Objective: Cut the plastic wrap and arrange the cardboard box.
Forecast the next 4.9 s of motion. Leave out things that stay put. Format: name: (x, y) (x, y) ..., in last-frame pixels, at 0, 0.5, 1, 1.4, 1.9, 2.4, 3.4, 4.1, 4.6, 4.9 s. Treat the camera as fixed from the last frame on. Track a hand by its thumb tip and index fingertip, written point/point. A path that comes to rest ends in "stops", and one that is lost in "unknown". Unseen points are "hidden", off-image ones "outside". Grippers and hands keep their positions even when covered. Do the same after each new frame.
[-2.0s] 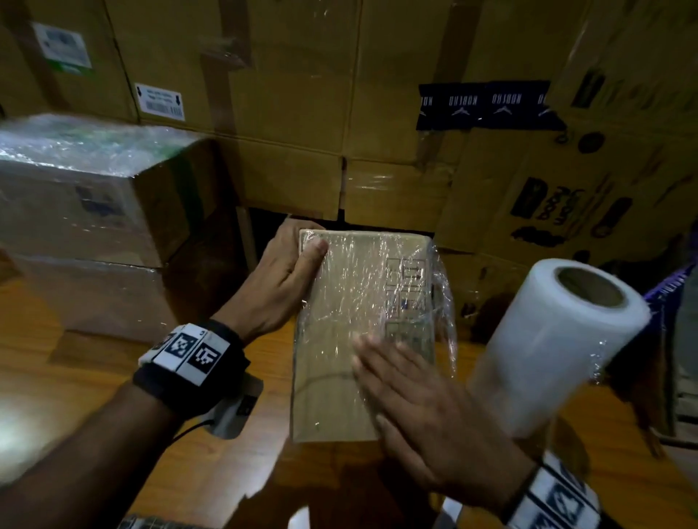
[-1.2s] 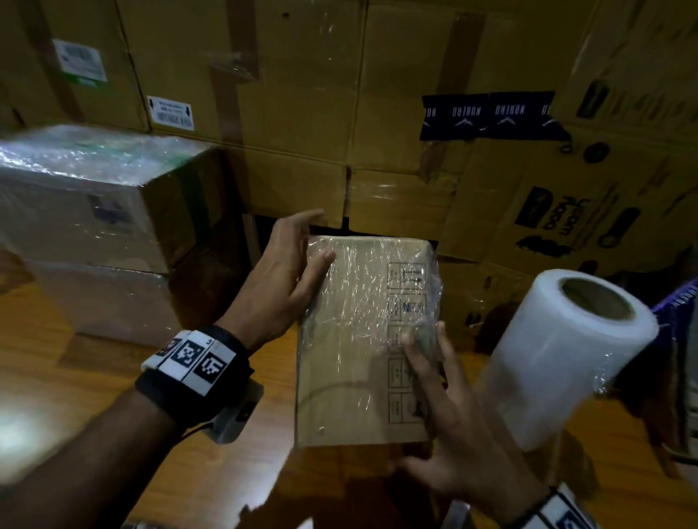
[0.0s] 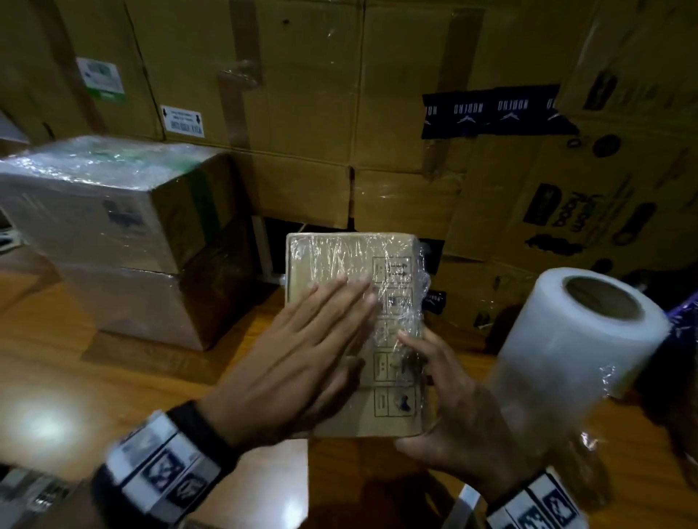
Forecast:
small cardboard box partly wrapped in film: (354, 333) (325, 352) (276, 356) (333, 358) (352, 362) (361, 370) (359, 381) stops
right hand: (393, 447)/(397, 334) outside/(385, 524) (312, 484)/(299, 362) (327, 475)/(281, 426) (292, 479)/(292, 403) (325, 385)/(326, 334) (398, 329)/(401, 282) stops

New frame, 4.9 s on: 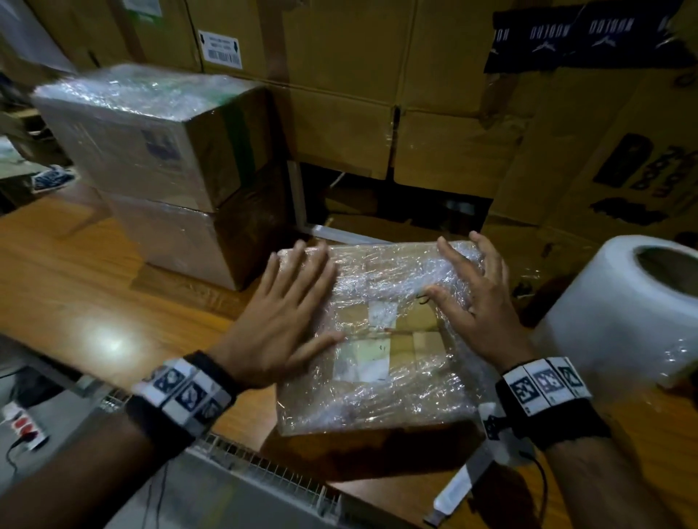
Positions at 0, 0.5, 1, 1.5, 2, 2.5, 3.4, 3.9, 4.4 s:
small cardboard box partly wrapped in film: (382, 336) (381, 338) (386, 340) (385, 345) (383, 345) (392, 301) (374, 325) (371, 325) (368, 331)
left hand: (340, 324)/(329, 258) (349, 276)/(338, 245) (345, 276)/(335, 248) (344, 278)/(334, 247) (350, 279)/(335, 244) (326, 286)/(298, 268) (350, 385)/(368, 320) (352, 340)/(371, 323) (341, 257)/(324, 204)
right hand: (429, 287)/(442, 240) (430, 291)/(441, 244) (395, 382)/(380, 337) (405, 365)/(390, 336) (458, 377)/(464, 343) (439, 298)/(517, 251) (420, 290)/(455, 220) (420, 290)/(454, 216) (376, 316)/(379, 252)

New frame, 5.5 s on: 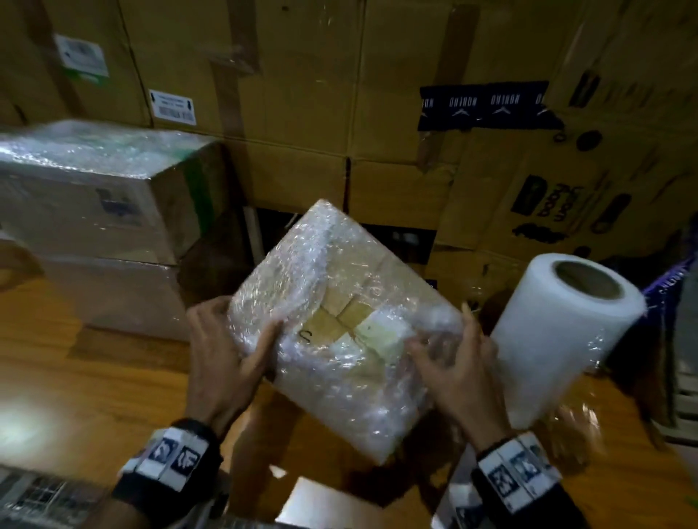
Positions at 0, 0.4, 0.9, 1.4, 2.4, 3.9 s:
small cardboard box partly wrapped in film: (347, 327) (357, 353) (358, 350) (361, 348) (359, 355) (330, 357)
left hand: (279, 326)/(239, 304) (286, 345)/(245, 302) (332, 388)/(343, 335) (347, 331)/(348, 302) (348, 331)/(309, 276) (292, 308)/(252, 237)
right hand: (407, 344)/(463, 306) (402, 324)/(434, 269) (403, 323)/(438, 268) (401, 323)/(435, 268) (394, 353)/(398, 313) (389, 312)/(405, 253)

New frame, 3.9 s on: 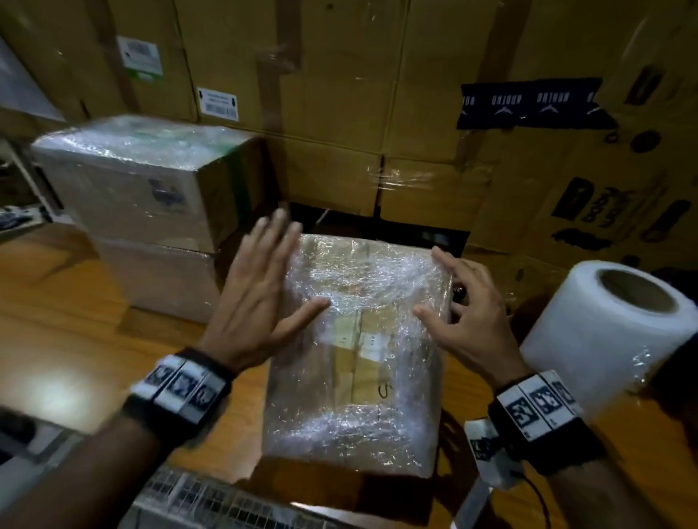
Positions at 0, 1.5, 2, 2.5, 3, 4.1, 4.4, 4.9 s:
small cardboard box partly wrapped in film: (358, 351) (356, 350) (355, 345) (372, 357) (367, 370) (365, 374) (371, 335) (381, 306)
left hand: (324, 300)/(290, 229) (341, 285)/(324, 237) (337, 283)/(304, 237) (317, 368)/(275, 329) (369, 408)/(375, 349) (342, 353)/(322, 275) (316, 331)/(286, 273) (348, 382)/(326, 367)
right hand: (419, 311)/(438, 252) (380, 324)/(385, 274) (398, 391)/(434, 370) (426, 331)/(461, 289) (421, 342)/(450, 286) (437, 436)/(456, 420) (448, 339)/(472, 318) (453, 310)/(458, 254)

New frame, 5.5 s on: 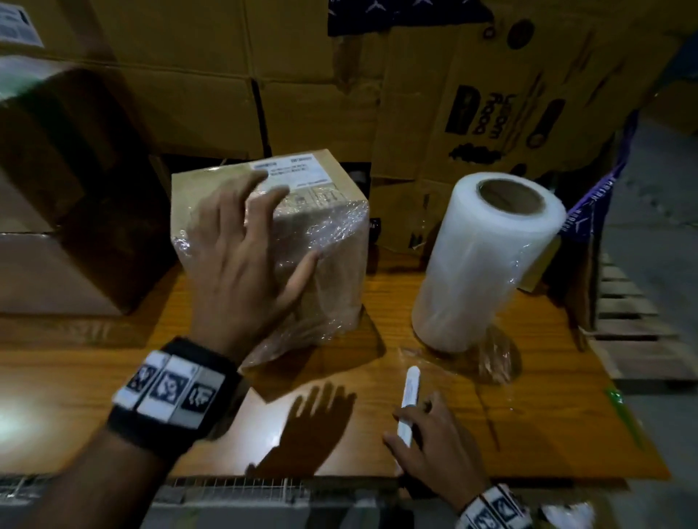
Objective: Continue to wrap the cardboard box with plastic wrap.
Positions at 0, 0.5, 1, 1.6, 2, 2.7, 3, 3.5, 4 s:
roll of plastic wrap: (483, 260) (483, 260) (483, 260) (483, 260) (483, 260) (461, 265) (444, 259) (437, 256) (437, 256)
white utility knife: (408, 408) (499, 406) (489, 415) stops
left hand: (316, 254)/(278, 197) (308, 246)/(281, 198) (305, 242)/(287, 197) (378, 321)/(374, 274) (379, 326)/(382, 327) (298, 332)/(306, 316) (266, 321)/(271, 313) (253, 306)/(245, 306) (330, 295)/(304, 198)
right hand: (385, 435)/(392, 414) (490, 436)/(497, 430) (430, 329)/(430, 337) (391, 298)/(385, 301) (404, 325)/(399, 296) (437, 253)/(444, 203) (417, 240)/(423, 205) (379, 264)/(387, 235) (364, 247)/(375, 248)

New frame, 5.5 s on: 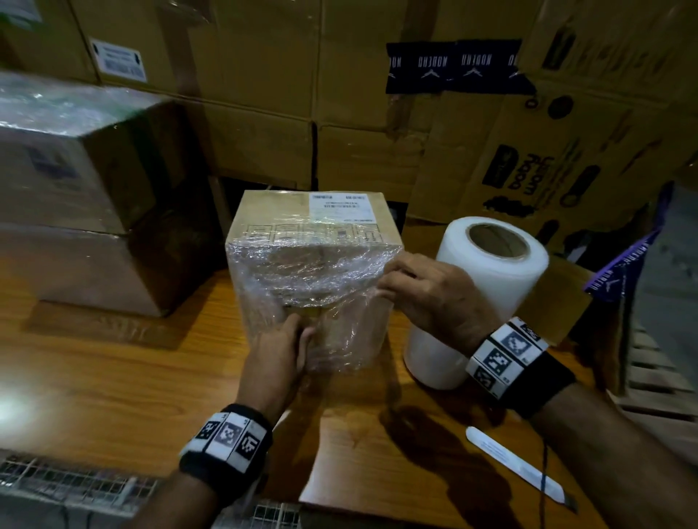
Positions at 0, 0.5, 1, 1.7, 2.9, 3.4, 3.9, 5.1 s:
small cardboard box partly wrapped in film: (314, 278) (314, 278) (314, 278) (316, 279) (325, 283) (322, 287) (330, 297) (297, 300)
roll of plastic wrap: (471, 300) (471, 300) (471, 300) (471, 300) (450, 283) (441, 286) (445, 285) (428, 287)
left hand: (312, 327)/(306, 338) (302, 327)/(303, 334) (310, 364)/(307, 336) (349, 304)/(314, 205) (324, 303)/(369, 239) (331, 340)/(353, 229) (349, 323)/(366, 244) (350, 317)/(348, 234)
right hand: (381, 290)/(385, 283) (366, 274)/(371, 266) (365, 284)/(373, 270) (340, 273)/(374, 253) (445, 291)/(476, 250) (421, 278)/(444, 235) (423, 269)/(452, 252) (406, 268)/(440, 253)

